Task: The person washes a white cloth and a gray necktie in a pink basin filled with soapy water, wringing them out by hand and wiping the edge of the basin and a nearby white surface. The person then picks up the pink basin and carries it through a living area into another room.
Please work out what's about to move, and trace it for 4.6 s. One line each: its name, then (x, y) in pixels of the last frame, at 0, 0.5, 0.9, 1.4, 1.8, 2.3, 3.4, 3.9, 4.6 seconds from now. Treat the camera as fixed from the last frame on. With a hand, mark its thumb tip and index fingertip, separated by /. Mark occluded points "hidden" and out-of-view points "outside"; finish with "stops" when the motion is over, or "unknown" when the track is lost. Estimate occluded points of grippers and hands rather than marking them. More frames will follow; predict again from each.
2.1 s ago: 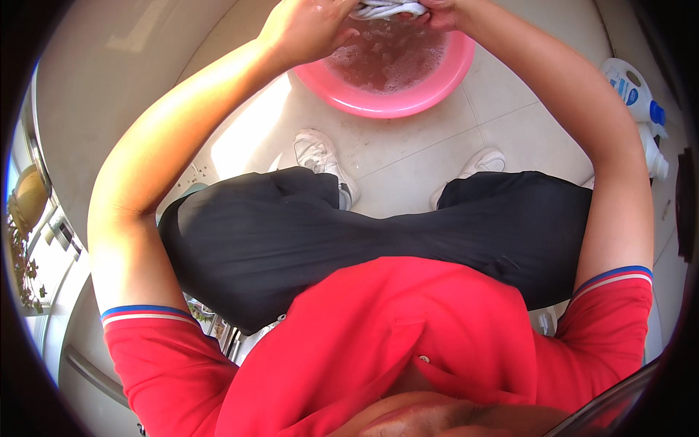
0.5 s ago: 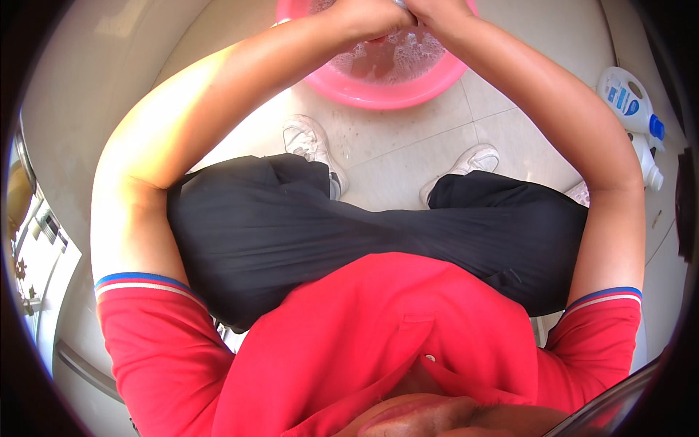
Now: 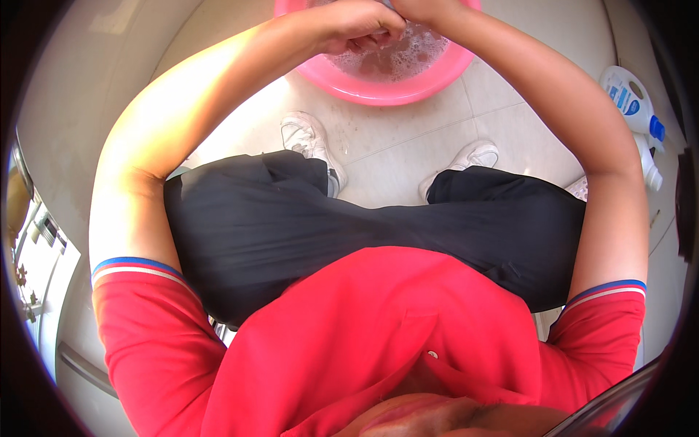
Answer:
white cloth: (387, 3) hidden hidden hidden hidden hidden hidden hidden (410, 10)
left hand: (395, 35)/(389, 33) outside (395, 4)/outside outside (410, 3)/(414, 6) outside (407, 11)/(403, 17) outside outside

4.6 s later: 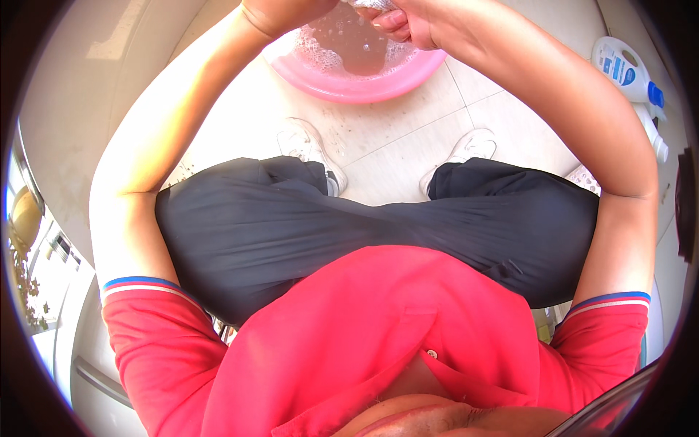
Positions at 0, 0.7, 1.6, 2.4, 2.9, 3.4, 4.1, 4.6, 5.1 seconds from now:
white cloth: (371, 3) hidden outside outside hidden outside (97, 163) (95, 58) (142, 19)
left hand: outside (387, 8)/(393, 8) outside outside outside unknown

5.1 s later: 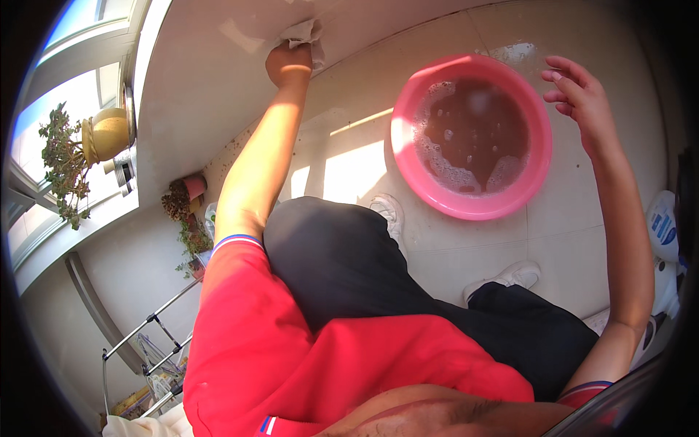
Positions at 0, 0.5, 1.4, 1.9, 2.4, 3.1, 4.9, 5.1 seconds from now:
white cloth: (304, 39) (344, 19) (263, 51) (386, 12) (231, 56) (313, 20) (279, 45) (356, 11)
left hand: (308, 33)/(298, 43) (340, 17)/(330, 29) (251, 49)/(253, 43) outside (228, 46)/(229, 46) outside (280, 28)/(276, 32) outside
right hand: (555, 76)/(547, 62) (534, 62)/(527, 49) (552, 84)/(546, 72) (532, 84)/(529, 72) (523, 81)/(518, 68) (542, 88)/(539, 74) (516, 71)/(510, 54) (507, 81)/(502, 68)

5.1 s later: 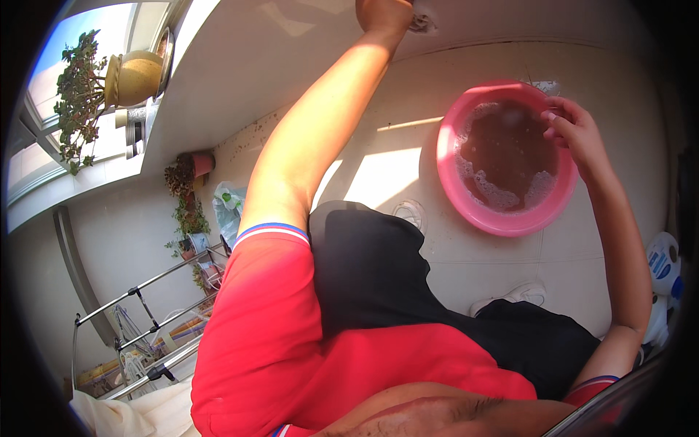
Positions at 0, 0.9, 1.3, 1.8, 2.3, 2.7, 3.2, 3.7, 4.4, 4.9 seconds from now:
white cloth: (418, 21) (303, 62) (382, 45) (341, 57) (339, 58) (335, 64) (397, 28) outside outside outside
left hand: outside (300, 53)/(296, 52) (384, 32)/(372, 41) (340, 46)/(337, 51) (338, 45)/(330, 47) (334, 47)/(324, 49) (377, 15)/(375, 5) outside outside (431, 58)/(431, 56)
right hand: (548, 112)/(543, 101) (549, 103)/(544, 90) (540, 95)/(534, 82) (550, 101)/(545, 93) (544, 88)/(537, 81) (553, 96)/(546, 88) (551, 91)/(544, 84) (557, 94)/(549, 82) (574, 105)/(570, 103) (576, 124)/(577, 120)

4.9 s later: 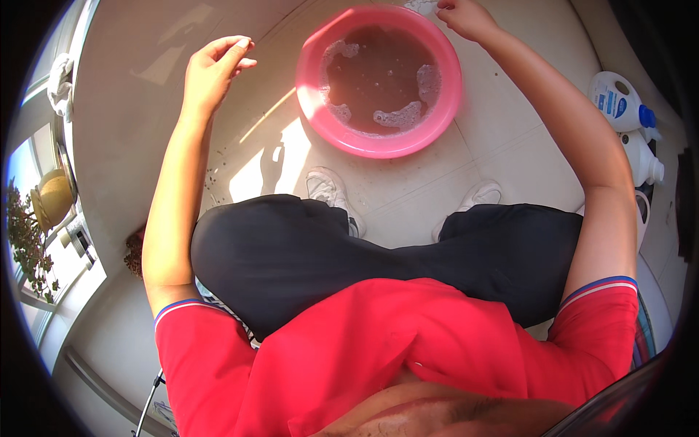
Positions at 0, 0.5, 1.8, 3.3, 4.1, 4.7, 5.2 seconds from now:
pink plastic basin: (379, 82) (379, 83) (511, 99) hidden outside outside (553, 436)
left hand: (242, 41)/(247, 38) (298, 77)/(304, 86) (243, 51)/(275, 71) unknown
right hand: (436, 13)/(440, 9) (450, 73)/(447, 87) (599, 115)/(595, 161) outside outside outside outside

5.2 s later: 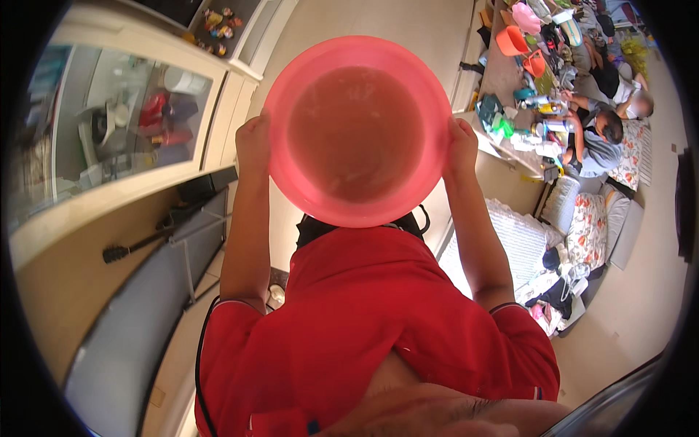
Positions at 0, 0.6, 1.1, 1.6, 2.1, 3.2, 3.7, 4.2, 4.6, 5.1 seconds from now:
pink plastic basin: (357, 131) outside outside outside hidden hidden hidden hidden hidden hidden
left hand: (265, 110)/(274, 130) outside outside outside unknown
right hand: (450, 118)/(445, 129) outside outside outside unknown

